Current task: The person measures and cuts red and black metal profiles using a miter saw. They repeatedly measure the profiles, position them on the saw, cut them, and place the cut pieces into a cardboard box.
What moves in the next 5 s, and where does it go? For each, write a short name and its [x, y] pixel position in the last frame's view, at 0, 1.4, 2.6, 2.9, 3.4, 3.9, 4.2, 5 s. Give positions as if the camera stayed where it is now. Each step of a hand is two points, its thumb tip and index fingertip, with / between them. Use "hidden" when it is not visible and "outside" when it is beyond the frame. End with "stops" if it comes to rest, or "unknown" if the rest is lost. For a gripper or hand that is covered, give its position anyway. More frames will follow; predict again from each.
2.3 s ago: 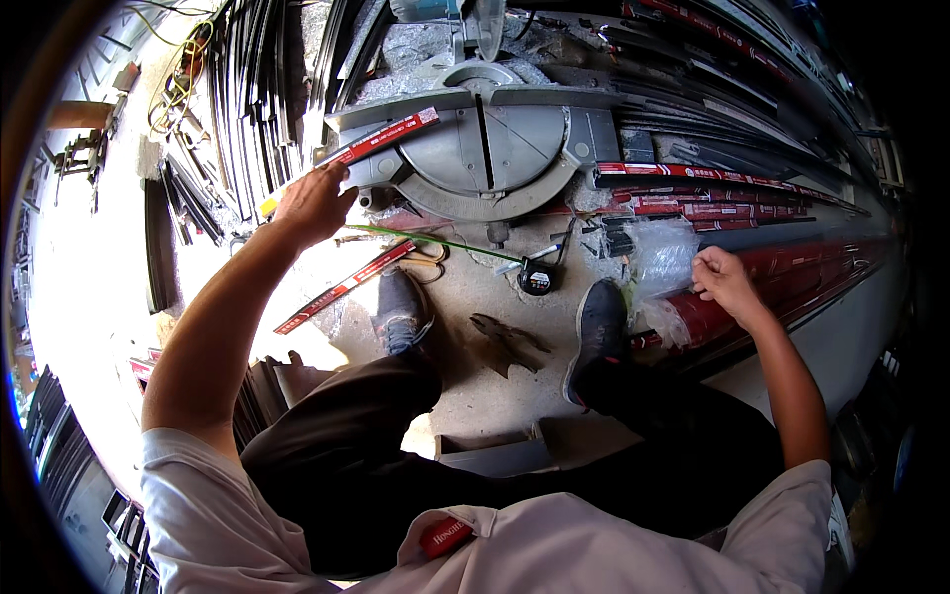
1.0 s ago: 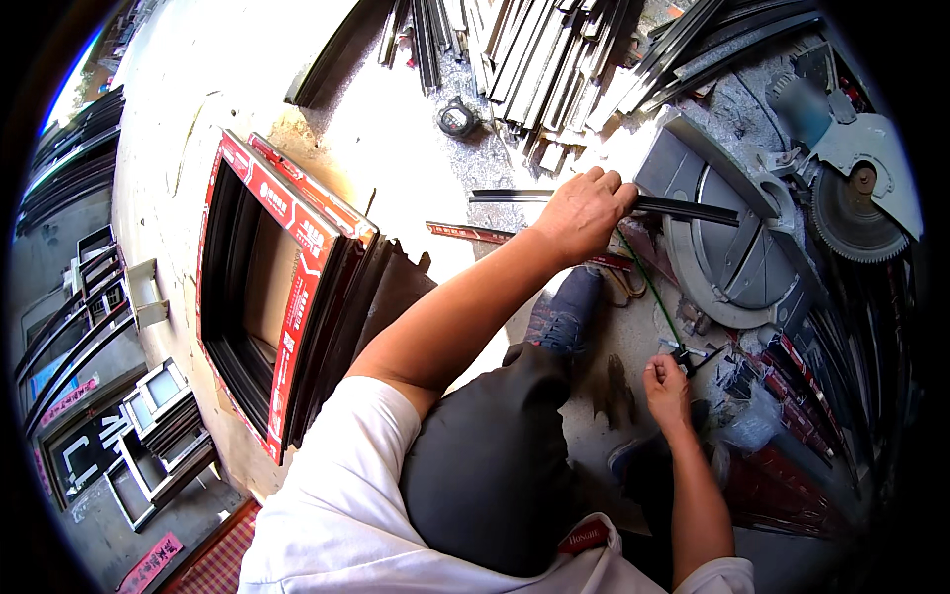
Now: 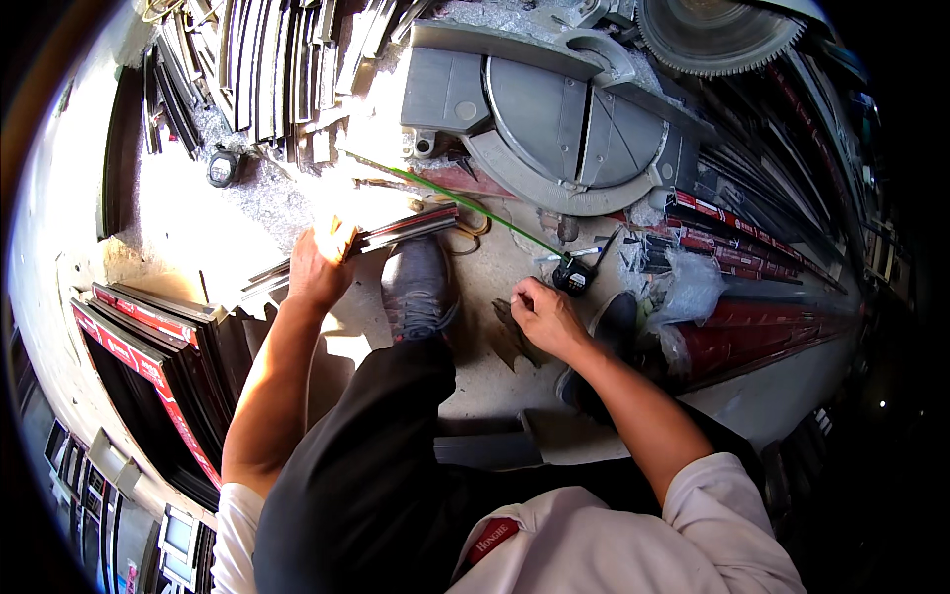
red and black metal profile: [352, 245] [405, 187] [107, 289] [116, 369] [130, 339] [128, 337] [130, 341] [124, 354]
left hand: [355, 250]/[353, 235] [392, 200]/[374, 184] [96, 302]/[127, 265] [104, 374]/[120, 354] [114, 345]/[131, 330] [111, 336]/[134, 326] [114, 338]/[135, 332] [108, 357]/[124, 343]
right hand: [515, 299]/[518, 294] [550, 173]/[532, 192] [386, 329]/[379, 308] [277, 362]/[280, 341] [352, 341]/[357, 340] [350, 345]/[355, 340] [349, 345]/[359, 337] [352, 339]/[360, 332]

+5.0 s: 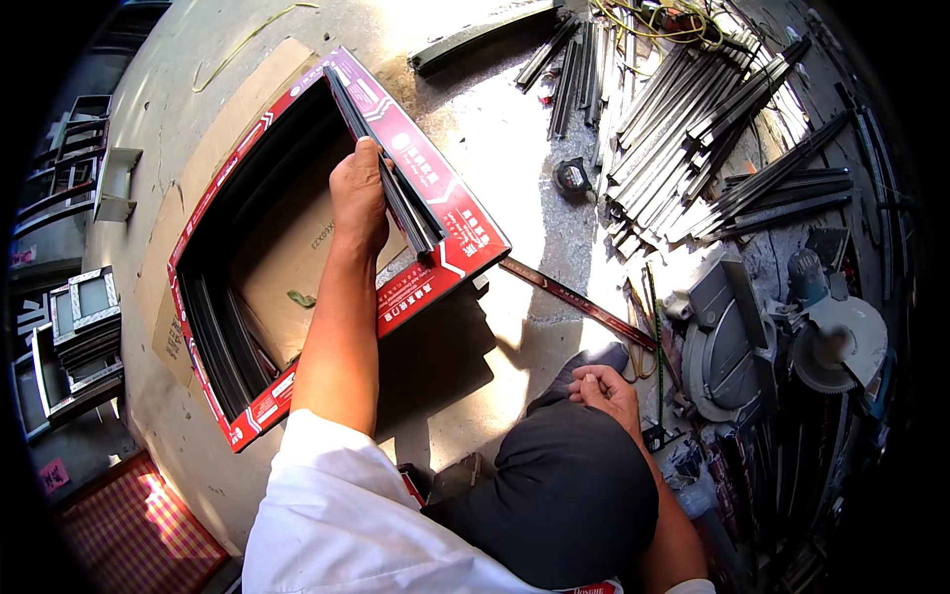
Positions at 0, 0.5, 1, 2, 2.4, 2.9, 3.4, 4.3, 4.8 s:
red and black metal profile: [380, 157] [381, 160] [382, 159] [384, 159] [377, 148] [707, 266] [724, 300] [706, 275] [707, 275]
left hand: [367, 135]/[389, 152] [368, 135]/[390, 156] [370, 132]/[395, 154] [378, 132]/[394, 154] [354, 121]/[386, 132] [706, 254]/[694, 274] [714, 285]/[725, 251] [703, 261]/[694, 242] [702, 257]/[693, 242]
right hand: [586, 375]/[575, 374] [582, 374]/[572, 372] [580, 372]/[571, 371] [581, 371]/[571, 370] [596, 374]/[585, 369] [710, 374]/[698, 360] [729, 377]/[719, 370] [804, 413]/[802, 406] unknown

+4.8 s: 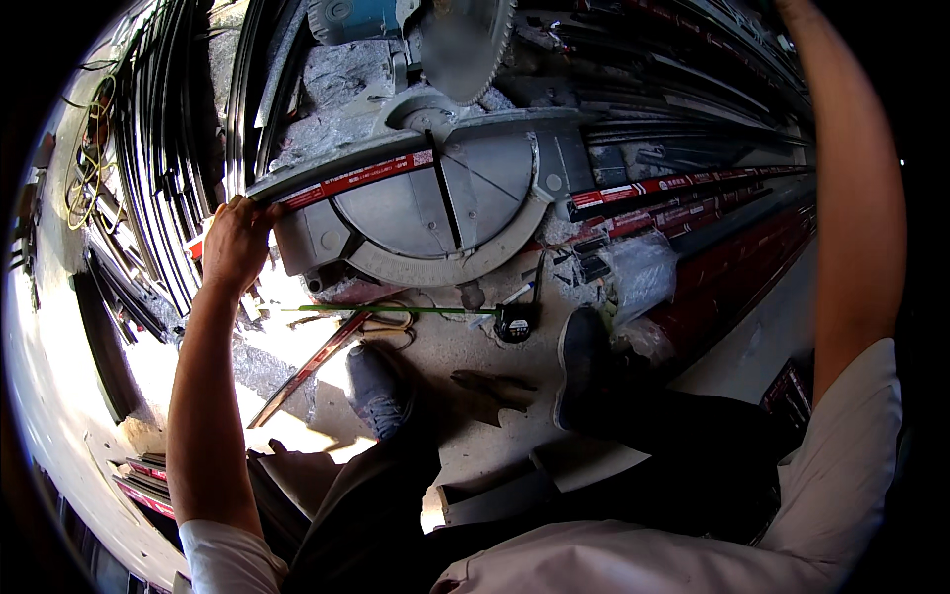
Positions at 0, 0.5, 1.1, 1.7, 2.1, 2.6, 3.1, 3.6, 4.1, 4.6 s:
miter saw with blue handle: hidden hidden [456, 146] [451, 164] stops

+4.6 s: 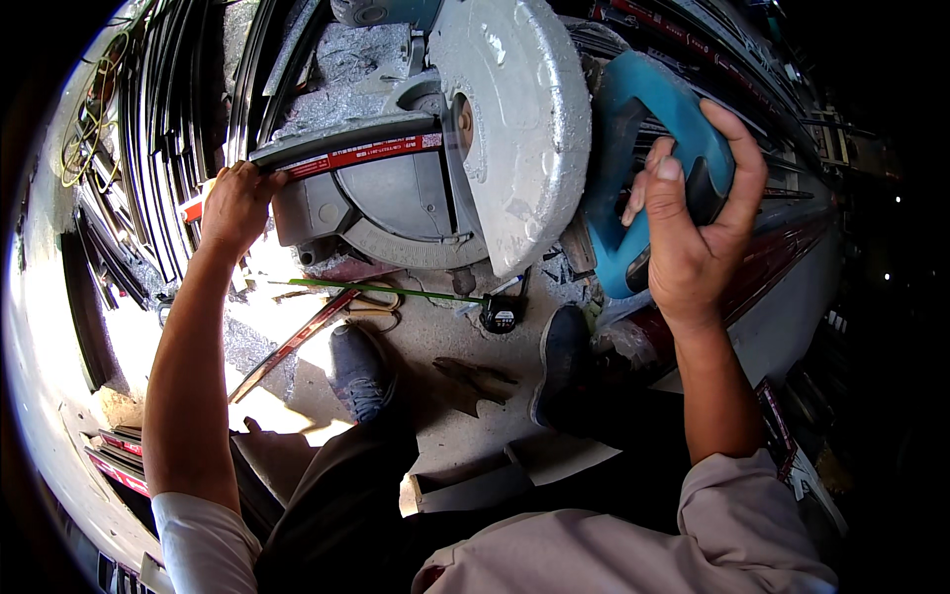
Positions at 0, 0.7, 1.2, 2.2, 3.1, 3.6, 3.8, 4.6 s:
miter saw with blue handle: [481, 137] [481, 136] [481, 139] [478, 145] [474, 152] stops
right hand: [658, 161]/[700, 109] [656, 170]/[699, 116] [651, 176]/[698, 122] [642, 192]/[687, 142] [624, 216]/[668, 173] [611, 228]/[657, 191] [611, 228]/[657, 190] [616, 224]/[662, 185]

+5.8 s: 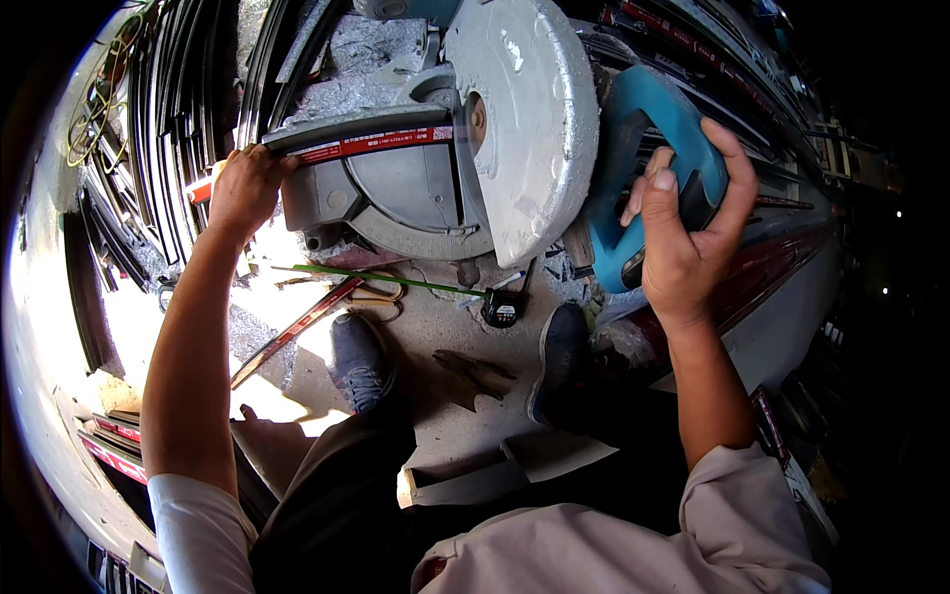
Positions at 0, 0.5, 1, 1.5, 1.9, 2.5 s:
red and black metal profile: [315, 151] [315, 151] [291, 201] [172, 330] [165, 460] [188, 452]
miter saw with blue handle: [490, 134] [482, 144] [488, 115] [509, 58] [508, 55] [516, 47]
left hand: [290, 158]/[270, 166] [292, 158]/[273, 163] [265, 221]/[249, 215] [150, 374]/[129, 363] [157, 490]/[143, 474] [192, 460]/[180, 443]
right hand: [654, 174]/[698, 125] [615, 220]/[663, 186] [690, 114]/[717, 64] outside outside outside

